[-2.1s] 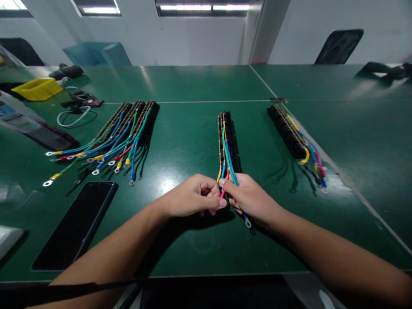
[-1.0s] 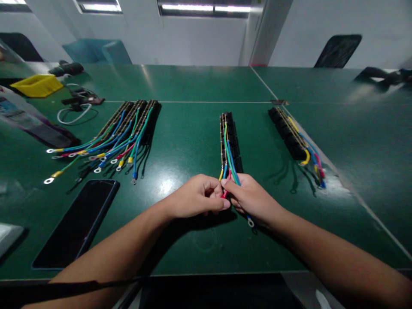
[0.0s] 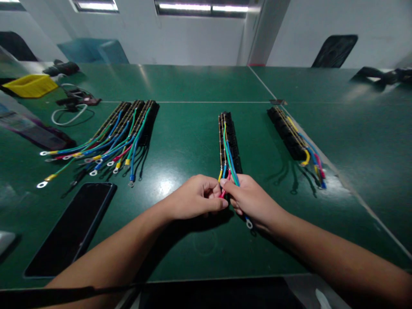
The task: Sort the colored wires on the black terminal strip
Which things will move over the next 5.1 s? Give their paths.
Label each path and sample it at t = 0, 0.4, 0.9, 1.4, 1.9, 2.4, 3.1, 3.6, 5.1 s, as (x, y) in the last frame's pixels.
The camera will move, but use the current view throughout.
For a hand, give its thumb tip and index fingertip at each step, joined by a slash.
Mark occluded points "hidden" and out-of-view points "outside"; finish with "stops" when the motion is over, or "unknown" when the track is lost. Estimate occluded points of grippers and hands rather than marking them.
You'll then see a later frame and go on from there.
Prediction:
right hand: (220, 181)/(219, 193) (221, 183)/(223, 192) (220, 183)/(223, 193) (220, 184)/(224, 191) (221, 182)/(226, 190) (221, 182)/(227, 189) (221, 186)/(229, 190) (222, 187)/(230, 191) (222, 188)/(231, 195)

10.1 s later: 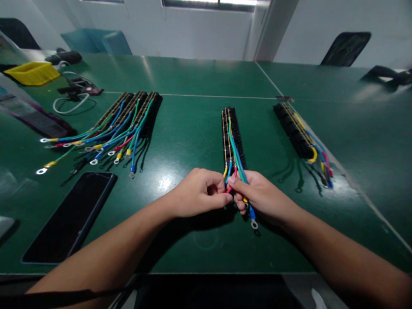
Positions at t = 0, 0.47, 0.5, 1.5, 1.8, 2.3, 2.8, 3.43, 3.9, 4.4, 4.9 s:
left hand: (230, 197)/(218, 201) (232, 195)/(221, 202) (232, 196)/(221, 202) (230, 207)/(229, 201) (235, 198)/(232, 195) (238, 194)/(232, 195) (241, 193)/(233, 195) (240, 195)/(230, 196) (238, 191)/(228, 196) (239, 188)/(228, 193) (238, 184)/(229, 192)

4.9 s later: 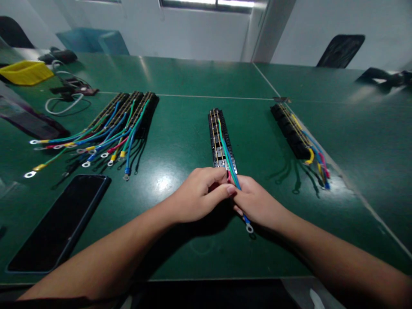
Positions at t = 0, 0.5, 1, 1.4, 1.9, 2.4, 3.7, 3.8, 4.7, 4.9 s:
left hand: (235, 186)/(226, 195) (236, 204)/(229, 200) (236, 211)/(224, 198) (234, 208)/(224, 198) (233, 205)/(225, 199) (231, 202)/(223, 199) (231, 202)/(223, 201) (229, 197)/(226, 199) (227, 199)/(221, 206) (227, 200)/(219, 208)
right hand: (220, 186)/(225, 194) (224, 176)/(227, 191) (225, 176)/(228, 188) (226, 175)/(235, 188) (225, 176)/(235, 188) (225, 177)/(237, 189) (224, 177)/(226, 188) (225, 177)/(227, 189) (221, 179)/(226, 192) (221, 180)/(225, 191)

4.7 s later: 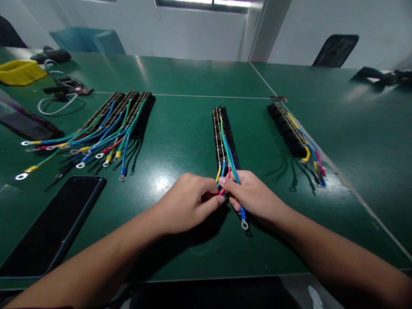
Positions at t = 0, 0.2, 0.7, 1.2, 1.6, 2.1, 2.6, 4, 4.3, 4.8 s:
left hand: (223, 198)/(218, 205) (224, 199)/(216, 207) (224, 198)/(217, 205) (225, 198)/(218, 206) (224, 197)/(219, 206) (224, 198)/(217, 204) (227, 201)/(215, 203) (225, 200)/(217, 208) (230, 207)/(218, 206) (230, 209)/(217, 206)

